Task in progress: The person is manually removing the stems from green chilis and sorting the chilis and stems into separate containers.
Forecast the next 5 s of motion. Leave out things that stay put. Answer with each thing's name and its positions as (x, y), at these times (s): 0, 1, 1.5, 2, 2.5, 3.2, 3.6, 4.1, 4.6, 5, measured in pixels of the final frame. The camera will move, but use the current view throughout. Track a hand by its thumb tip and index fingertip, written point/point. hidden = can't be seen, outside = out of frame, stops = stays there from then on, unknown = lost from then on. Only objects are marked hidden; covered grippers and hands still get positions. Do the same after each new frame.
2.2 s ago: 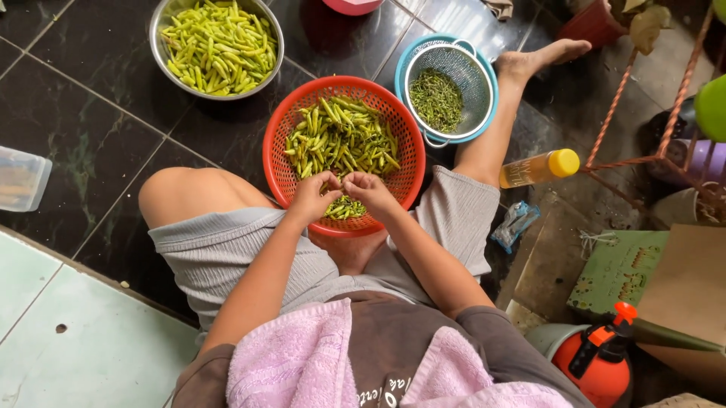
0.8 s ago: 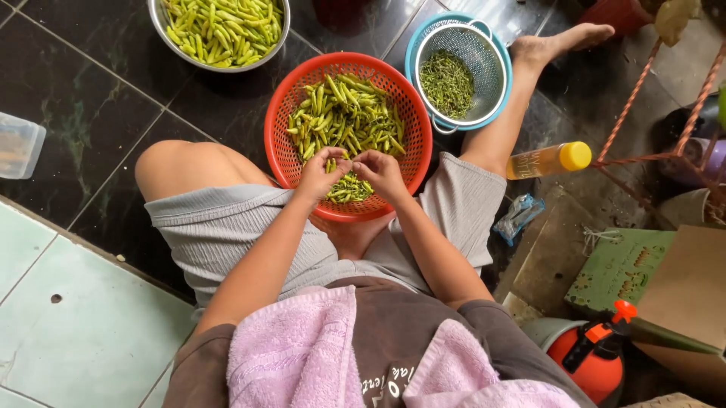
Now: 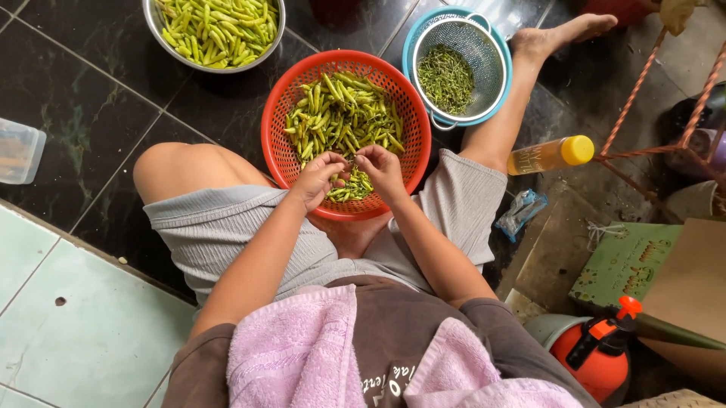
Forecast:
steel bowl of green chilis: (214, 22) (214, 22) (214, 22) (223, 30) (219, 79) stops
left hand: (344, 164)/(345, 161) (322, 146)/(322, 148) (256, 60)/(270, 52) (227, 91)/(225, 92) (279, 109)/(268, 90) (335, 157)/(339, 153) (335, 158)/(334, 151) (352, 168)/(350, 158) (331, 148)/(333, 145) (277, 98)/(258, 70)
right hand: (355, 156)/(355, 154) (344, 177)/(342, 172) (352, 175)/(354, 172) (357, 175)/(354, 170) (352, 163)/(353, 159) (369, 165)/(363, 162) (363, 177)/(361, 175) (350, 160)/(351, 159) (338, 163)/(338, 163) (338, 172)/(332, 172)

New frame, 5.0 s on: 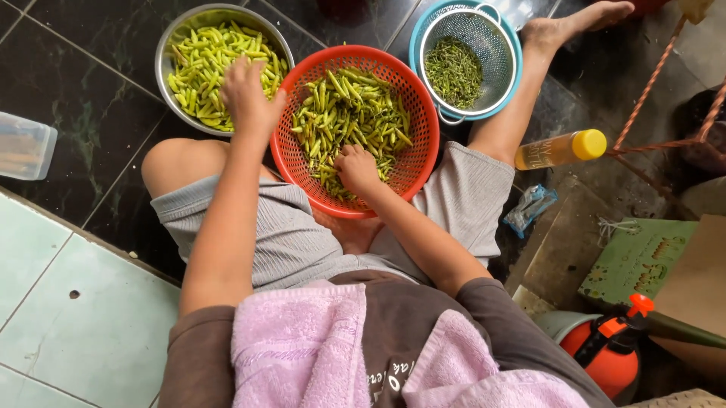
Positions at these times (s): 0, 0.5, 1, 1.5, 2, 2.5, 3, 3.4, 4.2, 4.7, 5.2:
small green chili: hidden hidden hidden hidden (346, 143) (286, 92) hidden hidden hidden hidden hidden
left hand: (282, 90)/(263, 62) (341, 168)/(346, 167) (324, 143)/(327, 142) (327, 148)/(329, 142) (343, 143)/(343, 140) (284, 93)/(281, 85) (314, 121)/(303, 104) (335, 141)/(333, 133) (356, 167)/(356, 157) (356, 166)/(355, 159) (342, 161)/(339, 157)
right hand: (344, 166)/(338, 165) (346, 168)/(348, 169) (332, 177)/(332, 174) (343, 173)/(333, 168) (348, 141)/(347, 137) (331, 163)/(320, 156) (357, 175)/(353, 171) (339, 168)/(338, 159) (357, 169)/(355, 163) (359, 158)/(356, 160) (346, 175)/(350, 171)

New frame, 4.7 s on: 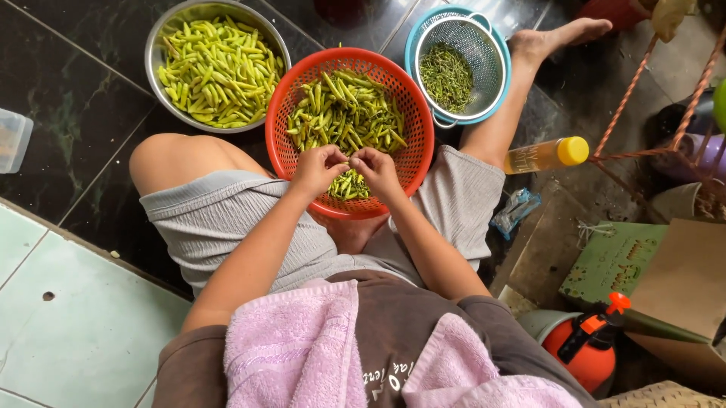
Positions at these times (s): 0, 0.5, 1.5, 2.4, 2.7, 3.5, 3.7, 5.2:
left hand: (348, 168)/(348, 161) (335, 162)/(332, 158) (309, 124)/(305, 116) (344, 166)/(346, 160) (319, 139)/(320, 134) (344, 172)/(342, 165) (340, 167)/(342, 164) (341, 176)/(343, 172)
right hand: (352, 159)/(349, 162) (337, 177)/(340, 173) (343, 180)/(336, 178) (345, 156)/(346, 156) (351, 180)/(343, 178) (346, 161)/(347, 161) (348, 159)/(348, 163) (345, 166)/(345, 168)

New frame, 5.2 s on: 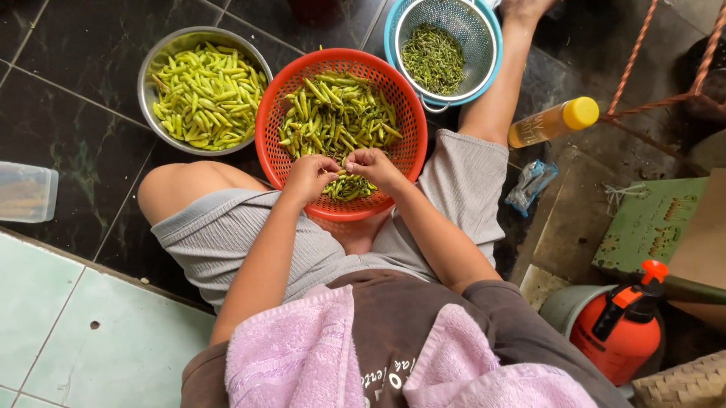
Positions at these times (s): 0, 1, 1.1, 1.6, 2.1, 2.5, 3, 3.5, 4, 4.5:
left hand: (338, 176)/(340, 172) (336, 163)/(332, 159) (338, 166)/(335, 163) (336, 172)/(336, 167) (319, 177)/(318, 169) (257, 111)/(235, 89) (252, 118)/(251, 118) (312, 149)/(304, 141) (315, 155)/(315, 153) (325, 156)/(318, 147)
right hand: (341, 166)/(342, 167) (338, 168)/(340, 165) (337, 167)/(338, 161) (341, 158)/(340, 162) (347, 183)/(342, 170) (323, 173)/(338, 177) (308, 169)/(311, 174) (319, 150)/(321, 139) (330, 163)/(330, 160) (330, 165)/(332, 162)

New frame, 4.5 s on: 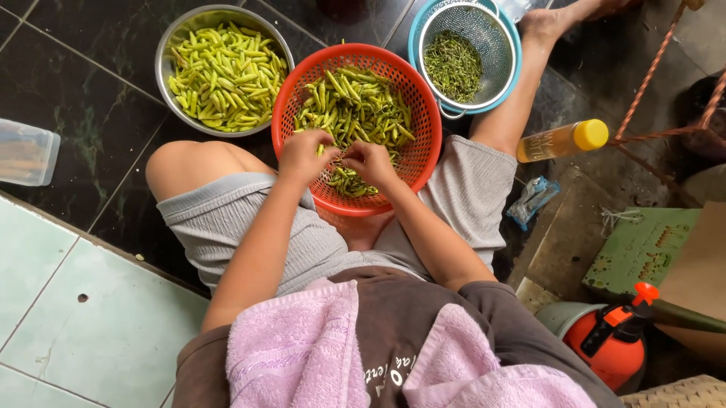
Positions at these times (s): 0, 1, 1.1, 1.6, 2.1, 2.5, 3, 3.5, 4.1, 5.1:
left hand: (339, 149)/(332, 139) (293, 108)/(280, 101) (272, 92)/(236, 70) (319, 120)/(315, 118) (342, 148)/(338, 150) (334, 147)/(331, 144) (302, 115)/(294, 96) (311, 112)/(310, 109) (311, 120)/(312, 117) (366, 165)/(365, 164)
right hand: (341, 159)/(343, 156) (349, 172)/(354, 170) (344, 155)/(350, 164) (345, 162)/(350, 159) (346, 153)/(345, 146) (369, 158)/(366, 150) (372, 168)/(365, 155) (363, 162)/(358, 163) (351, 161)/(351, 155) (366, 158)/(366, 161)

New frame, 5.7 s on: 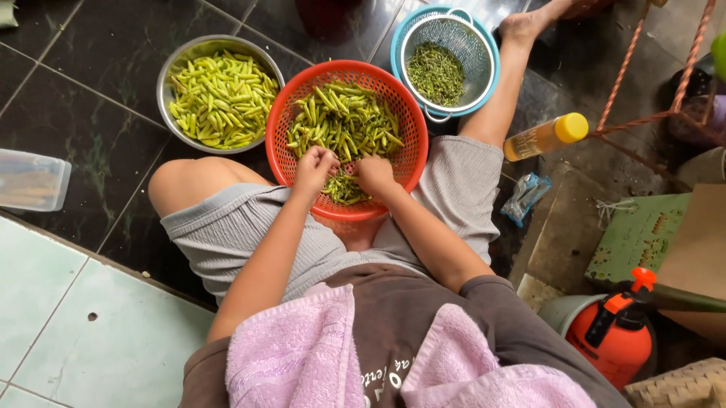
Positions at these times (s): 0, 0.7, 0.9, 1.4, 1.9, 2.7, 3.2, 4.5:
left hand: (332, 153)/(335, 154) (349, 161)/(349, 158) (346, 159)/(342, 156) (349, 158)/(342, 158) (336, 153)/(329, 153) (357, 165)/(349, 156) (364, 169)/(357, 161) (294, 108)/(291, 113)
right hand: (357, 181)/(357, 175) (351, 173)/(353, 158) (355, 167)/(355, 154) (352, 159)/(353, 160) (378, 169)/(379, 171) (359, 163)/(366, 159) (360, 155)/(360, 159) (358, 174)/(355, 166)

